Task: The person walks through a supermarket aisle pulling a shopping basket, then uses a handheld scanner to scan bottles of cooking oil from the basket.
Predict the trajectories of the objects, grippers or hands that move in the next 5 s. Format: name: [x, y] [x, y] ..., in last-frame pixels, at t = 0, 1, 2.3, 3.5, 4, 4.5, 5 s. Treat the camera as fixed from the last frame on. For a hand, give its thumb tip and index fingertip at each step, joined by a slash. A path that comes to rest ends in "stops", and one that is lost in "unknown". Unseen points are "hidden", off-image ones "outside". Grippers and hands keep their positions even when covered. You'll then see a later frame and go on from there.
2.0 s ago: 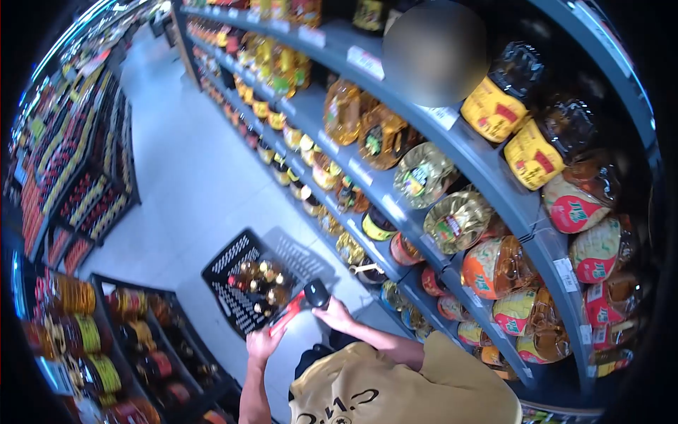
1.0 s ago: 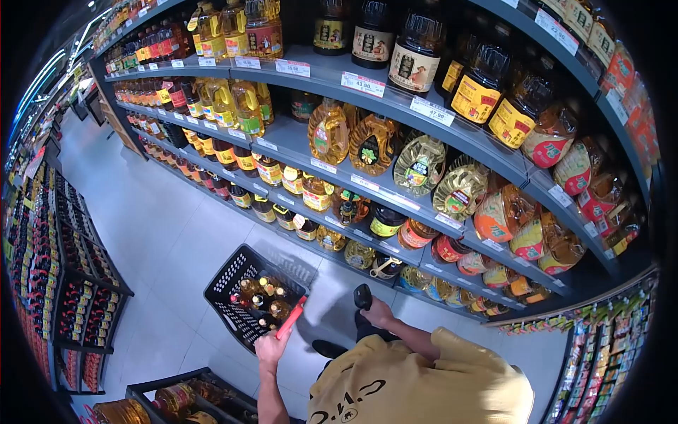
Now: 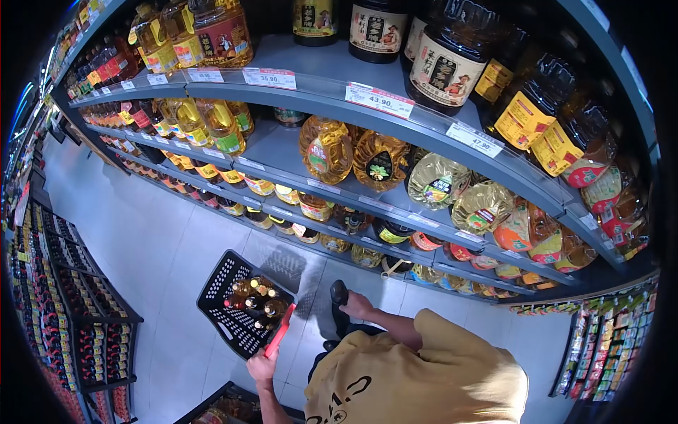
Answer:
black shopping basket with red handle: [246, 304] [225, 294] [194, 269] [180, 261] [184, 262] [191, 264] [191, 264]
black handheld barcode scanner: [340, 294] [290, 305] [226, 267] [171, 238] [182, 230] [159, 261] [170, 262]
dark oil bottle with yellow cap and blue-yellow label: [252, 303] [232, 293] [202, 274] [186, 268] [189, 267] [196, 268] [196, 268]
left hand: [278, 348]/[266, 355] [243, 325]/[235, 333] [193, 285]/[189, 293] [170, 253]/[174, 264] [180, 244]/[184, 256] [167, 279]/[171, 283] [175, 279]/[178, 279]
right hand: [339, 308]/[345, 296] [290, 319]/[296, 308] [222, 281]/[228, 276] [167, 248]/[172, 249] [177, 241]/[182, 241] [151, 270]/[158, 269] [166, 262]/[169, 265]

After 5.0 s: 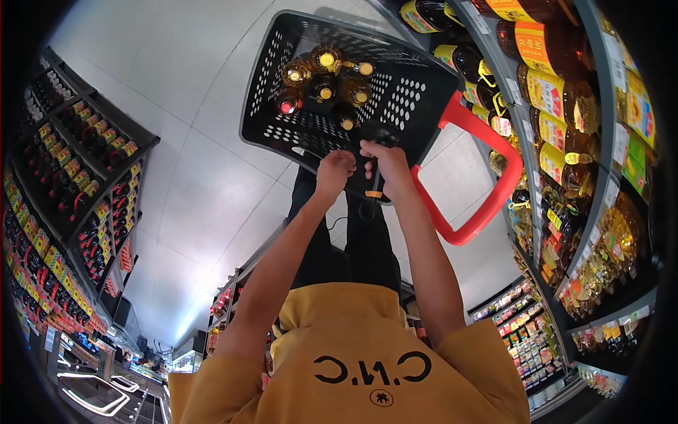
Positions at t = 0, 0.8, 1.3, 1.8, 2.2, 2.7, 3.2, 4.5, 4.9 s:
black handheld barcode scanner: [378, 148] [347, 106] [346, 94] [348, 94] [345, 92] [354, 89] [380, 117] [429, 228] [396, 194]
dark oil bottle with yellow cap and blue-yellow label: [323, 90] [323, 90] [323, 89] [324, 89] [323, 88] [325, 89] [334, 95] [324, 208] [323, 153]
left hand: [350, 158]/[353, 158] [320, 109]/[312, 101] [321, 105]/[321, 101] [320, 104]/[321, 101] [325, 102]/[324, 101] [327, 110]/[327, 106] [347, 130]/[340, 120] [410, 252]/[374, 235] [362, 194]/[343, 175]
right hand: [364, 143]/[366, 149] [339, 101]/[338, 105] [336, 88]/[336, 92] [339, 90]/[340, 94] [333, 87]/[335, 90] [345, 86]/[344, 90] [375, 99]/[369, 101] [440, 177]/[410, 169] [408, 136]/[390, 142]

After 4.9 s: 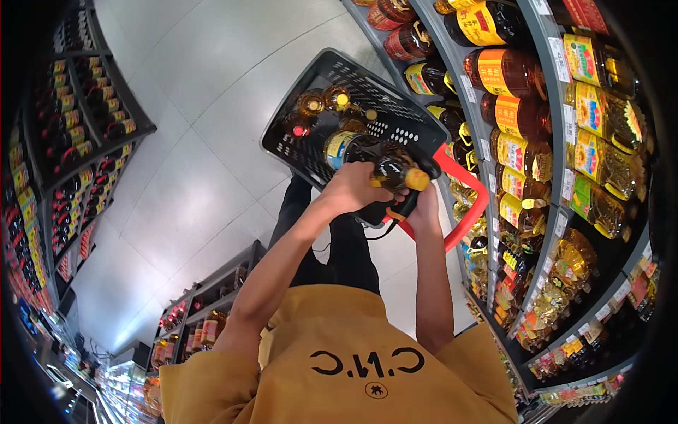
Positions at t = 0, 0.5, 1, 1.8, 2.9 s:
black handheld barcode scanner: [404, 206] [382, 140] [365, 126] [362, 130] [376, 153]
dark oil bottle with yellow cap and blue-yellow label: [373, 161] [352, 125] [343, 119] [335, 121] [334, 123]
left hand: [388, 197]/[371, 185] [346, 158]/[347, 152] [330, 145]/[338, 139] [322, 134]/[323, 130] [350, 162]/[354, 150]
right hand: [418, 166]/[405, 168] [375, 129]/[371, 132] [355, 123]/[357, 127] [353, 130]/[356, 134] [368, 148]/[366, 154]

